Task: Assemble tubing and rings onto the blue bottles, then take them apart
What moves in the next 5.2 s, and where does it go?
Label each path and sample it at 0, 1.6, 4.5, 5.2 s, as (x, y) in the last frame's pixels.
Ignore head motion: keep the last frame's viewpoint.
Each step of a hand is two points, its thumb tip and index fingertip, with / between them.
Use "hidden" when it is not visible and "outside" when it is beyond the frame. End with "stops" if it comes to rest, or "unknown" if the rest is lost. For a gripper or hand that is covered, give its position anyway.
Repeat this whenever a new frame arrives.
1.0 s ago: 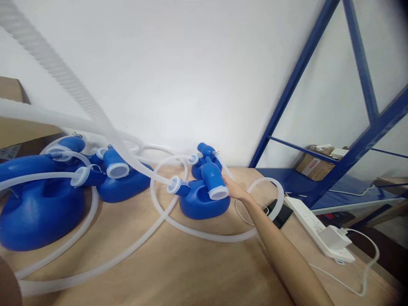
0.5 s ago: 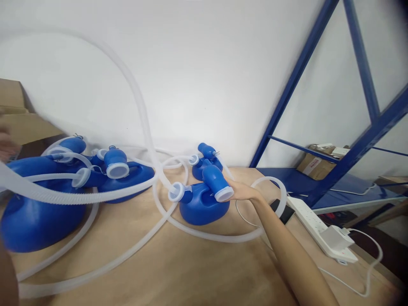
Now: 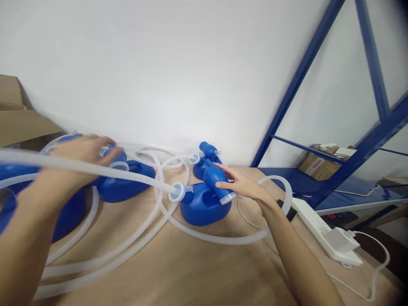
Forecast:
blue receiver cup with white rim: (218, 182) (222, 183) (217, 185) (227, 181)
white corrugated tube: (76, 166) hidden (105, 205) (118, 202)
right hand: (214, 183)/(212, 163) (215, 188)/(206, 169) (212, 195)/(207, 173) (217, 194)/(214, 163)

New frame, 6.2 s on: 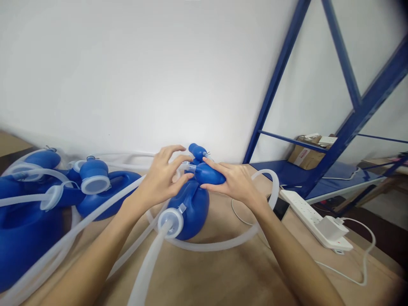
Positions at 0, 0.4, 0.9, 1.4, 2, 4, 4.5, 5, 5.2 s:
blue plastic bottle: (191, 212) (193, 209) (192, 212) (192, 213) (190, 212) (185, 216) (269, 139) (240, 167) (231, 171)
blue receiver cup with white rim: (210, 174) (217, 169) (214, 171) (211, 171) (210, 174) (199, 164) (327, 135) (249, 151) (229, 160)
white corrugated tube: (64, 244) (83, 227) (77, 222) (74, 229) (73, 229) (52, 159) (193, 41) (232, 52) (210, 106)
left hand: (190, 171)/(189, 166) (183, 157)/(189, 162) (188, 161)/(188, 175) (196, 169)/(189, 196) (191, 169)/(186, 164) (172, 160)/(173, 155) (177, 168)/(184, 162) (176, 173)/(179, 172) (176, 175)/(178, 174)
right hand: (201, 184)/(203, 157) (206, 176)/(210, 151) (203, 180)/(207, 154) (201, 182)/(206, 154) (201, 186)/(204, 158) (200, 180)/(197, 179) (298, 133)/(293, 132) (244, 162)/(262, 149) (234, 166)/(235, 161)

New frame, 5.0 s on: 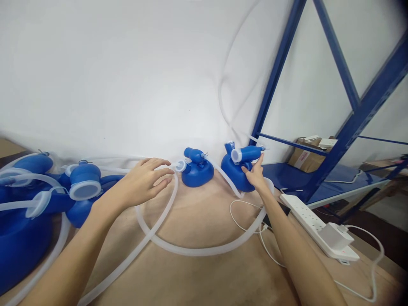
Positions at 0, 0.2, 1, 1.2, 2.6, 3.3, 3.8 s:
blue plastic bottle: (239, 171) (229, 175) (227, 177) stops
blue receiver cup with white rim: (247, 154) (228, 163) (230, 160) stops
white corrugated tube: (228, 55) (208, 109) (184, 102) stops
left hand: (170, 178)/(174, 176) (170, 180)/(173, 179) (162, 189)/(167, 178) (158, 193)/(161, 178) (126, 271)/(135, 259) (125, 288)/(131, 266) (128, 288)/(131, 265)
right hand: (243, 166)/(261, 152) (232, 170)/(234, 164) unknown

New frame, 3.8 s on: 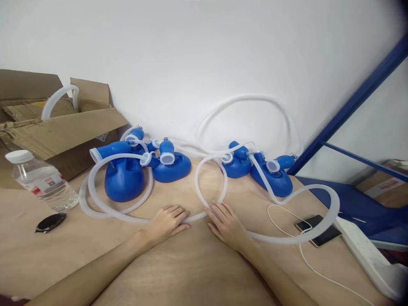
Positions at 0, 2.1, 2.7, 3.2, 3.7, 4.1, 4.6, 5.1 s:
blue plastic bottle: (124, 181) (163, 188) (191, 197) (189, 201) (184, 201) stops
blue receiver cup with white rim: (111, 151) (146, 166) (184, 174) (186, 180) stops
white corrugated tube with cap: (118, 216) (148, 247) (191, 280) (222, 246) (239, 257) (237, 264) stops
white corrugated tube: (105, 215) (118, 237) (131, 251) (133, 258) (137, 259) stops
white plastic ring: hidden hidden (149, 174) hidden hidden hidden (162, 173) (158, 174)
left hand: (190, 225)/(189, 214) (158, 172)/(150, 157) (188, 189)/(186, 169) (168, 184)/(168, 178) unknown

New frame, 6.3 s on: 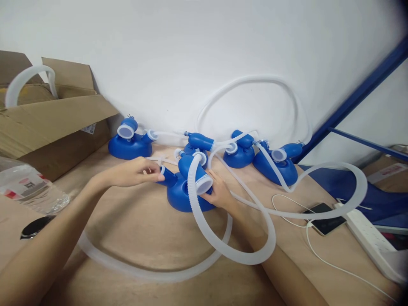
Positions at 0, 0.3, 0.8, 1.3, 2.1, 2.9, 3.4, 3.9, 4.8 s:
blue plastic bottle: (188, 194) (189, 194) (190, 195) (188, 197) (190, 198) (189, 198) (191, 202) stops
blue receiver cup with white rim: (195, 173) (195, 173) (196, 173) (195, 173) (199, 176) (198, 177) (200, 178) (204, 176) (207, 176)
white corrugated tube with cap: (249, 258) (249, 258) (252, 259) (247, 255) (249, 256) (250, 255) (254, 255) (255, 252) (251, 252)
white corrugated tube: (137, 273) (138, 275) (136, 277) outside (138, 279) (134, 283) (136, 285) (138, 280) (125, 288)
white plastic ring: (153, 171) (155, 170) (141, 179) (125, 190) stops
left hand: (166, 173)/(153, 180) (168, 179)/(150, 176) (161, 169)/(145, 178) (179, 167)/(183, 149) (182, 162)/(172, 165) (181, 160)/(173, 163) (184, 170)/(188, 165) (189, 171)/(177, 171) (190, 173)/(192, 167)
right hand: (198, 189)/(197, 172) (198, 190)/(198, 173) (194, 192)/(196, 170) (187, 193)/(197, 157) (194, 192)/(206, 171) (193, 193)/(202, 169) (197, 193)/(210, 170) (202, 187)/(218, 167) (205, 186)/(222, 166)

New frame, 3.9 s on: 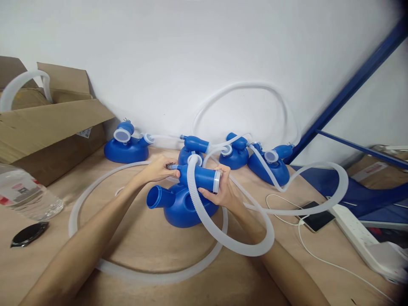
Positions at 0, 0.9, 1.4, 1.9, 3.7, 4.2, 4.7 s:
blue plastic bottle: (187, 206) (187, 207) (189, 208) (189, 208) (176, 191) (183, 192) (183, 192)
blue receiver cup with white rim: (200, 178) (203, 178) (206, 178) (206, 179) (198, 187) (197, 174) (155, 179)
white corrugated tube with cap: (250, 250) (246, 250) (247, 250) (248, 250) (259, 216) (290, 220) (254, 257)
white corrugated tube: (137, 277) (125, 284) (133, 275) (132, 276) (130, 284) stops
left hand: (185, 173)/(173, 174) (186, 175)/(188, 169) (185, 174)/(176, 175) (184, 176)/(168, 173) (160, 185)/(166, 176) (181, 188)/(187, 139) (160, 191)/(158, 164)
right hand: (198, 188)/(213, 169) (201, 188)/(217, 168) (204, 187)/(218, 167) (203, 189)/(218, 168) (194, 190)/(258, 155) (220, 171)/(232, 137) (163, 160)/(168, 160)

